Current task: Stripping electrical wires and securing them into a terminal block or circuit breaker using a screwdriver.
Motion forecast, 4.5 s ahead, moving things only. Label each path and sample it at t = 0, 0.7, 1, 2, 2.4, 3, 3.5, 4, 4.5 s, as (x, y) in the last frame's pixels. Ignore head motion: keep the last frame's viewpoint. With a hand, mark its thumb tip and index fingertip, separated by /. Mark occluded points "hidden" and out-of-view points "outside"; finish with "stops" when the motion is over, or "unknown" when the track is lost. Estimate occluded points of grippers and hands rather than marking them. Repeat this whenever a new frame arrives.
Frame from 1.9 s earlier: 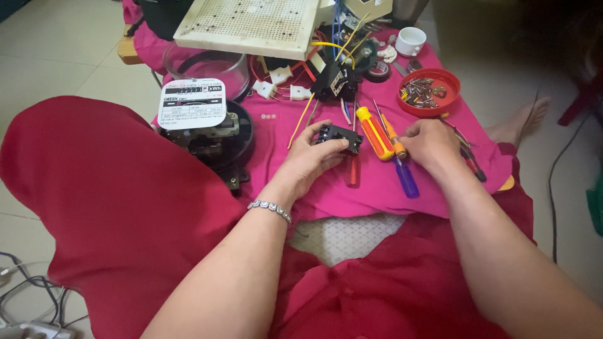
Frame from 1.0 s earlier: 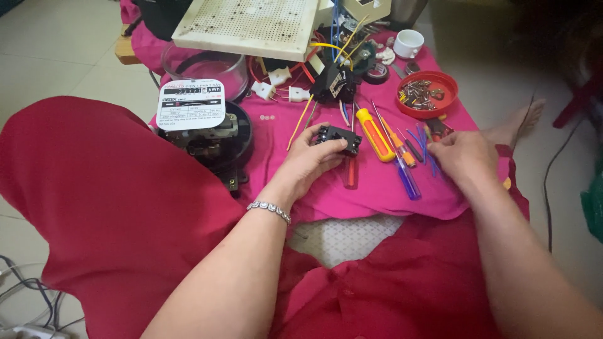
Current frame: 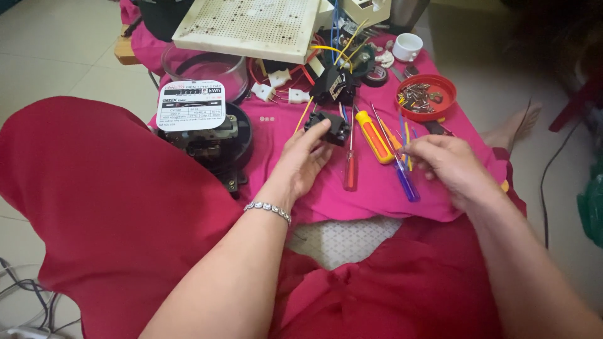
black circuit breaker: (329, 128) (327, 125) (327, 124) (327, 125) (327, 128) (326, 128) (322, 128) (313, 132) (322, 130)
long red-handled screwdriver: (351, 150) (351, 150) (351, 150) (351, 150) (351, 150) (351, 147) (368, 156) (396, 190) (395, 193)
short blue wire: (403, 139) (357, 163) (355, 167) (377, 173) (373, 176) hidden hidden (377, 175) (377, 175)
short yellow wire: (408, 147) (364, 169) (364, 167) (378, 169) (376, 173) hidden hidden (381, 176) (381, 176)
left hand: (324, 125)/(326, 126) (322, 112)/(318, 121) (322, 109)/(321, 120) (325, 113)/(318, 119) (325, 116)/(319, 121) (325, 118)/(314, 121) (321, 116)/(311, 116) (296, 122)/(310, 127) (302, 110)/(314, 131)
right hand: (412, 147)/(406, 153) (366, 172)/(363, 175) (359, 172)/(361, 165) (379, 181)/(385, 167) (377, 179)/(382, 167) (344, 170)/(358, 159) (371, 172)/(367, 160) (406, 210)/(392, 199) (401, 211)/(390, 195)

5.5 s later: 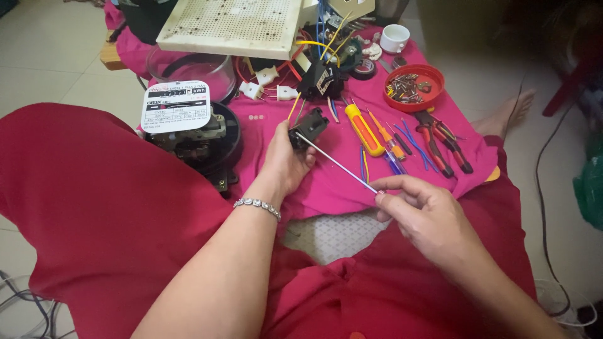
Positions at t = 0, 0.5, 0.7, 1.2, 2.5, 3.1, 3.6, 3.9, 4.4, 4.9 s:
long red-handled screwdriver: (363, 183) (366, 186) (370, 193) (368, 189) (373, 179) (368, 186) (371, 196) (367, 191) stops
left hand: (283, 117)/(302, 130) (293, 117)/(311, 125) (303, 118)/(318, 126) (306, 118)/(311, 126) (277, 120)/(291, 124) (292, 118)/(309, 125) (299, 116)/(314, 133) (303, 116)/(310, 130) stops
right hand: (382, 201)/(372, 187) (390, 194)/(372, 195) (391, 195)/(372, 202) (384, 205)/(375, 189) (392, 202)/(385, 185) (387, 200)/(378, 188) (394, 197)/(379, 212) (383, 209)/(376, 192) (375, 212)/(373, 194) (376, 216)/(373, 192)

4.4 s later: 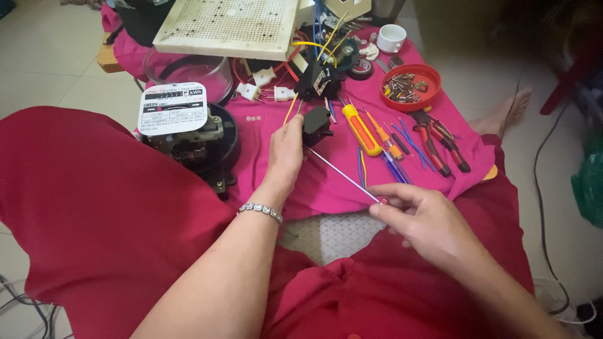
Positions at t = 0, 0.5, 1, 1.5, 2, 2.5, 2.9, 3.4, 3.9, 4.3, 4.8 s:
black circuit breaker: (317, 126) (317, 127) (321, 128) (324, 129) (325, 129) (320, 128) (343, 142) (402, 119) (372, 130) (362, 127) (349, 142)
long red-handled screwdriver: (367, 193) (367, 191) (367, 192) (369, 196) (369, 196) (390, 154) (378, 145) (407, 150) (400, 148) (392, 144) (383, 147)
short blue wire: (359, 167) (359, 167) (359, 167) (359, 167) (359, 167) (359, 167) (359, 167) (359, 167) (341, 162) (327, 159) (312, 156)
short yellow wire: (364, 169) (364, 169) (364, 169) (364, 169) (364, 169) (364, 169) (364, 169) (364, 169) (343, 165) (329, 162) (313, 159)
left hand: (302, 117)/(310, 131) (301, 120)/(309, 131) (303, 120)/(311, 134) (306, 120)/(313, 135) (307, 121)/(315, 137) (298, 112)/(309, 125) (322, 123)/(331, 140) (353, 156)/(339, 159) (360, 174)/(345, 160) (342, 164)/(337, 157) (298, 164)/(306, 161)
right hand: (375, 213)/(372, 194) (376, 216)/(373, 193) (379, 207)/(370, 198) (382, 200)/(376, 219) (375, 209)/(376, 210) (374, 156)/(368, 156) (365, 136)/(365, 143) (425, 126)/(401, 135) (399, 128)/(392, 139) (387, 125)/(377, 133) (370, 141)/(367, 142)

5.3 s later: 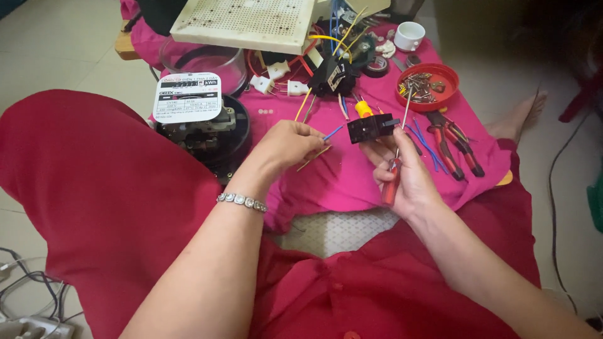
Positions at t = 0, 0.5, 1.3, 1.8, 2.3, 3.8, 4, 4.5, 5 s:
black circuit breaker: (371, 128) (369, 129) (364, 132) (357, 135) (351, 136) (348, 140) (348, 138) (346, 143) (349, 143)
long red-handled screwdriver: (399, 146) (397, 148) (394, 149) (391, 147) (386, 143) (381, 145) stops
right hand: (399, 129)/(386, 138) (396, 129)/(385, 139) (390, 127)/(379, 134) (382, 133)/(381, 141) (373, 134)/(374, 140) (368, 143)/(369, 142) (369, 143)/(369, 141) (365, 148)/(363, 135) (369, 145)/(362, 131)

